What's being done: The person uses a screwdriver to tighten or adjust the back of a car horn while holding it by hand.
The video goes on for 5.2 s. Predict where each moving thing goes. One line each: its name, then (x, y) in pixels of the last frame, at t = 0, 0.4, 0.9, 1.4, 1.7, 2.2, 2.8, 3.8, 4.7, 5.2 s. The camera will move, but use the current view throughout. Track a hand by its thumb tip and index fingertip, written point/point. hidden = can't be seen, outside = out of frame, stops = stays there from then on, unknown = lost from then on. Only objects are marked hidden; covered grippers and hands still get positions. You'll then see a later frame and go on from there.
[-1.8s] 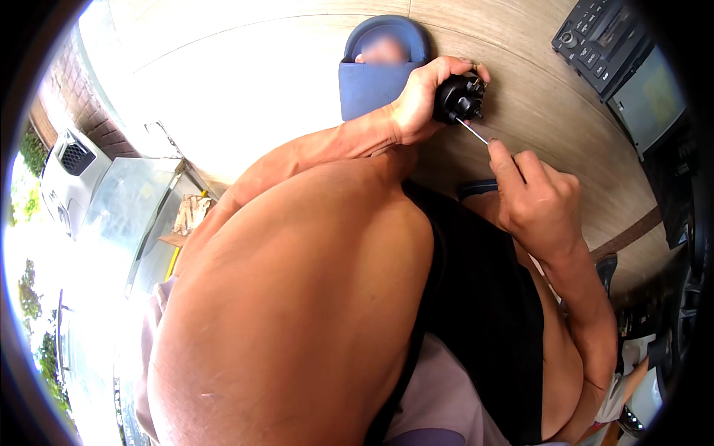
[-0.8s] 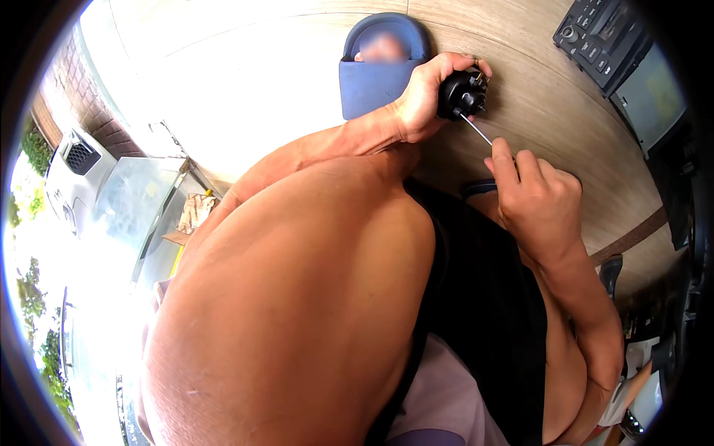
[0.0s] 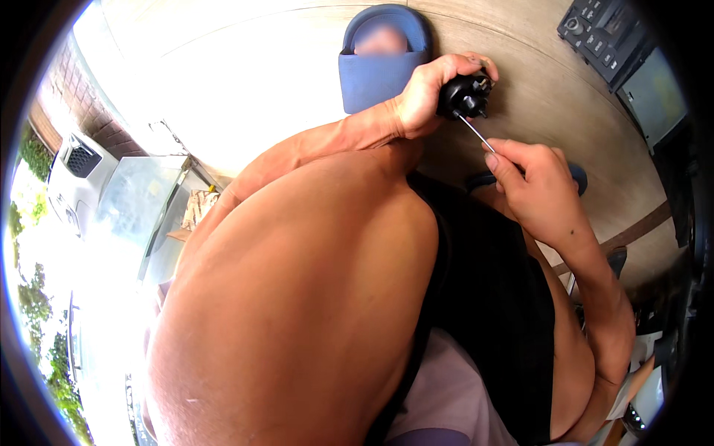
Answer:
round black car horn: (464, 97) (469, 93) (468, 92) (473, 89) (466, 86) (465, 86) (469, 92) (471, 90) (464, 85) (466, 83)
yellow and black screwdriver: (491, 149) (491, 135) (514, 158) (503, 136) (514, 152) (494, 136) (511, 163) (516, 154) (519, 141) (520, 147)
left hand: (468, 61)/(492, 79) (474, 57)/(495, 75) (471, 54)/(497, 72) (465, 46)/(495, 67) (461, 45)/(491, 65) (461, 44)/(492, 64) (470, 53)/(499, 72) (467, 47)/(497, 68) (462, 44)/(494, 63) (459, 41)/(493, 59)
right hand: (491, 157)/(489, 154) (510, 166)/(507, 140) (526, 150)/(509, 137) (512, 161)/(509, 137) (509, 155)/(512, 130) (516, 161)/(508, 140) (512, 148)/(497, 157) (523, 151)/(512, 147) (519, 154)/(510, 136) (543, 149)/(540, 113)

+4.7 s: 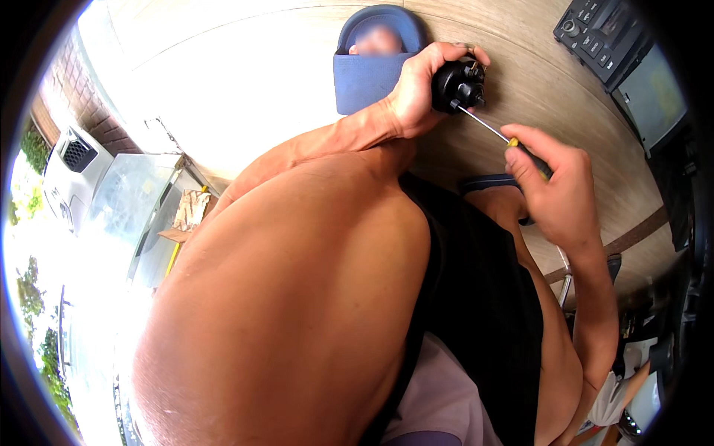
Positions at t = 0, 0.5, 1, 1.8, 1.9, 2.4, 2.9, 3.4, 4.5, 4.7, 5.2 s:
round black car horn: (459, 87) (460, 85) (457, 74) (487, 62) (492, 60) (506, 69) (510, 71) (510, 84) (512, 83) (510, 84) (504, 73)
yellow and black screwdriver: (513, 143) (514, 148) (530, 125) (576, 137) (587, 136) (598, 154) (601, 169) (603, 181) (603, 185) (601, 179) (596, 169)
left hand: (457, 46)/(489, 65) (454, 42)/(488, 61) (445, 27)/(478, 54) outside/(513, 42) outside/(517, 38) (502, 4)/(530, 47) (512, 4)/(540, 52) (512, 19)/(550, 74) (518, 18)/(554, 74) (514, 20)/(550, 73) (507, 11)/(544, 66)
right hand: (514, 156)/(504, 139) (538, 150)/(535, 113) (575, 110)/(564, 89) (625, 150)/(633, 113) (635, 152)/(642, 111) (644, 173)/(653, 126) (647, 205)/(665, 153) (652, 218)/(684, 167) (655, 218)/(683, 169) (647, 222)/(665, 169) (628, 214)/(626, 164)

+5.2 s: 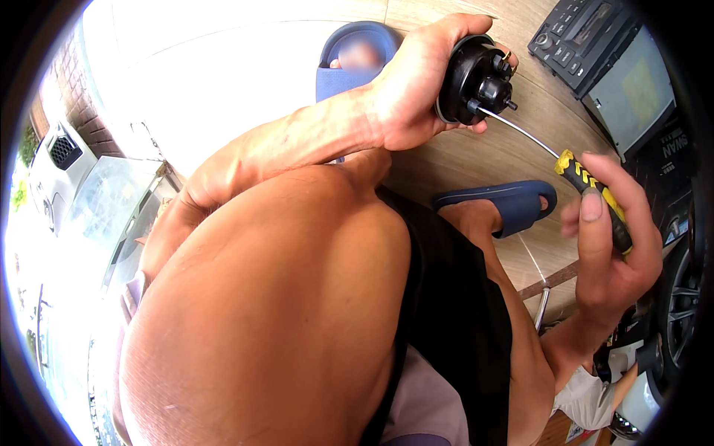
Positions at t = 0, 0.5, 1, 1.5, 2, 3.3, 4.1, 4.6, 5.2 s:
round black car horn: (475, 80) (439, 101) (431, 93) (445, 92) (449, 96) (663, 204) (657, 199) (651, 193) (647, 192)
yellow and black screwdriver: (566, 163) (485, 165) (466, 136) (488, 143) (521, 149) (673, 312) (670, 310) (674, 299) (671, 308)
left hand: (479, 22)/(514, 72) (441, 56)/(470, 86) (428, 47)/(459, 75) (438, 47)/(467, 75) (450, 38)/(473, 77) unknown
right hand: (601, 202)/(595, 155) (493, 168)/(480, 167) (488, 163)/(474, 136) (488, 152)/(498, 146) (521, 147)/(521, 129) unknown

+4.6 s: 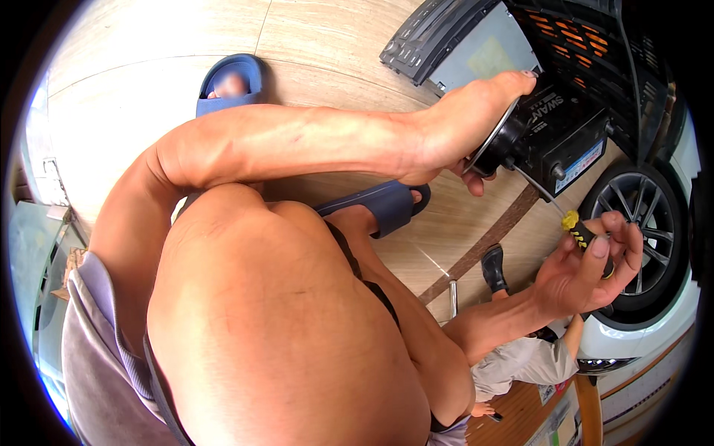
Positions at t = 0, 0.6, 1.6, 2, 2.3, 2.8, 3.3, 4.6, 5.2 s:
left hand: (532, 78)/(527, 129) (526, 76)/(518, 133) (525, 75)/(517, 128) (524, 72)/(518, 130) (521, 73)/(515, 135) (517, 65)/(516, 137) (521, 65)/(518, 135) (522, 66)/(518, 137) (526, 68)/(522, 137)
right hand: (612, 245)/(631, 222) (611, 263)/(625, 228) (603, 269)/(630, 234) (607, 261)/(637, 229) (602, 273)/(627, 226) (610, 281)/(641, 245) (616, 267)/(637, 237) (616, 260)/(629, 230) (619, 277)/(640, 239)

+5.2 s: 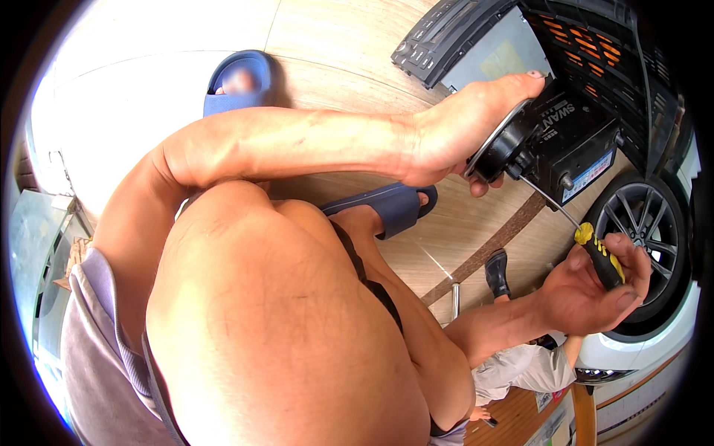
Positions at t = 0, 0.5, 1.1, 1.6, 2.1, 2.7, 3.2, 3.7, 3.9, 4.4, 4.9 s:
left hand: (540, 75)/(532, 145) (535, 67)/(529, 144) (534, 68)/(529, 143) (537, 68)/(532, 145) (536, 64)/(532, 134) (537, 68)/(532, 129) (533, 66)/(530, 129) (537, 66)/(533, 135) (534, 67)/(530, 134) (535, 67)/(530, 135) (540, 73)/(536, 136)
right hand: (622, 292)/(645, 254) (618, 267)/(643, 245) (614, 288)/(642, 247) (617, 276)/(646, 245) (604, 295)/(642, 253) (623, 271)/(654, 241) (616, 282)/(650, 246) (621, 277)/(646, 252) (623, 271)/(646, 239) (629, 267)/(653, 241) (614, 279)/(649, 253)

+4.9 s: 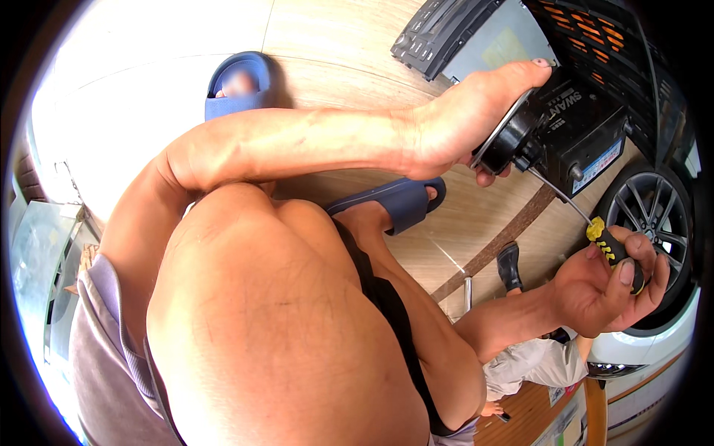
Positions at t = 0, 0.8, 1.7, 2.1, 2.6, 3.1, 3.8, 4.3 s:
round black car horn: (510, 135) (513, 124) (516, 118) (507, 106) (491, 100) (483, 125) (476, 125) (472, 132)
yellow and black screwdriver: (596, 229) (554, 249) (481, 228) (504, 227) (507, 233) (527, 238) stops
small black-capped screw: hidden (520, 154) (537, 150) (544, 148) (543, 146) (575, 160) (575, 161) (576, 169)
left hand: (544, 61)/(543, 128) (532, 58)/(542, 134) (533, 40)/(525, 85) (526, 27)/(523, 75) (495, 36)/(532, 113) (496, 54)/(538, 130) (501, 44)/(548, 149) (513, 57)/(547, 165)
right hand: (625, 277)/(661, 250) (619, 250)/(633, 217) (530, 139)/(544, 117) (558, 147)/(568, 132) (560, 156)/(559, 137) (585, 174)/(594, 153) (583, 174)/(594, 157) (582, 180)/(596, 160)

